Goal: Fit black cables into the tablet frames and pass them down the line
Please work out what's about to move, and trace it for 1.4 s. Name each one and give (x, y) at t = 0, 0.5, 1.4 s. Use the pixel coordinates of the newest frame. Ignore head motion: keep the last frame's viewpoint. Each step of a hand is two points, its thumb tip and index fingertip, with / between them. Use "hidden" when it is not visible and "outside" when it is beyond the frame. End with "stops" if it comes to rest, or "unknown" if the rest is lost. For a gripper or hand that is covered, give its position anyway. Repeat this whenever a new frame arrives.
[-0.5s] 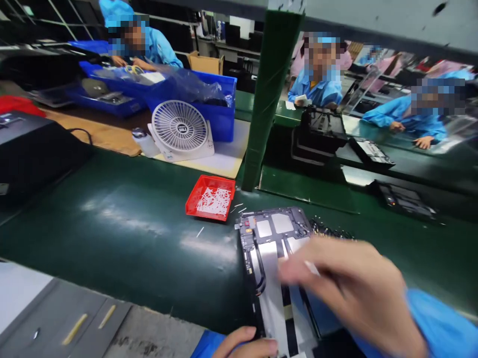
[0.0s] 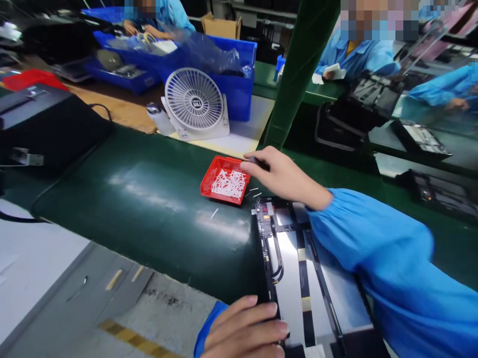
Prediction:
left hand: outside/(282, 346) (281, 301)/(284, 298) (278, 300)/(283, 299)
right hand: (250, 167)/(246, 169) (310, 341)/(301, 342) (310, 341)/(295, 334)

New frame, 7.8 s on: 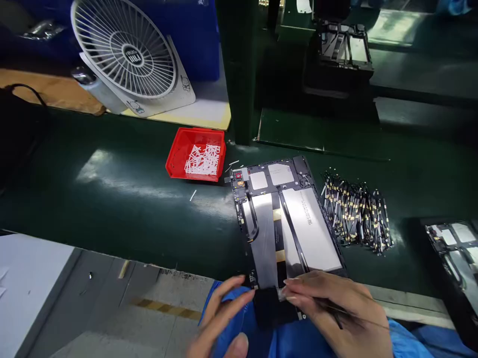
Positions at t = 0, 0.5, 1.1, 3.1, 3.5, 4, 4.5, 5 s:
thin black flex cable: (336, 309) (304, 268) (270, 244) hidden (224, 312) (260, 259) (261, 258) (261, 247)
right hand: (292, 298)/(287, 295) (277, 285)/(275, 290) (269, 276)/(264, 281) unknown

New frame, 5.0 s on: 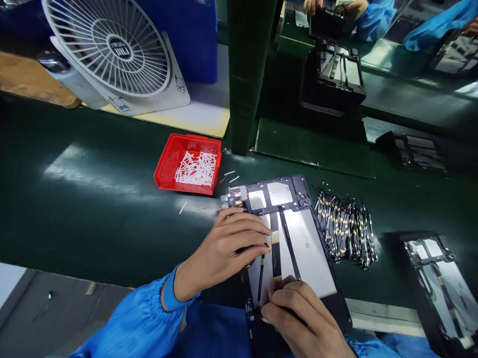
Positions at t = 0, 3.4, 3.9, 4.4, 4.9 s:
black tablet frame with silver panels: (285, 254) (396, 71) (349, 51) (353, 60) (353, 60)
right hand: (274, 320)/(263, 316) (464, 62)/(427, 82) (405, 31)/(386, 47) (353, 200)/(354, 208) (364, 219)/(365, 234)

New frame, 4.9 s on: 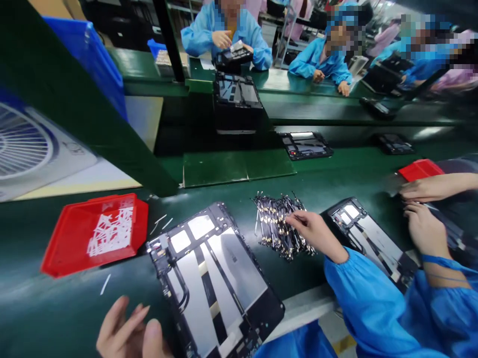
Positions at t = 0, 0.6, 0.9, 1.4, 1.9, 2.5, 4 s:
thin black flex cable: hidden (237, 329) (240, 349) (216, 303) (212, 301) (203, 302) hidden
left hand: (158, 315)/(143, 308) outside outside outside/(198, 342) outside outside outside
right hand: (286, 217)/(294, 228) outside outside (202, 341)/(197, 349) (204, 352)/(199, 355) (206, 348)/outside unknown

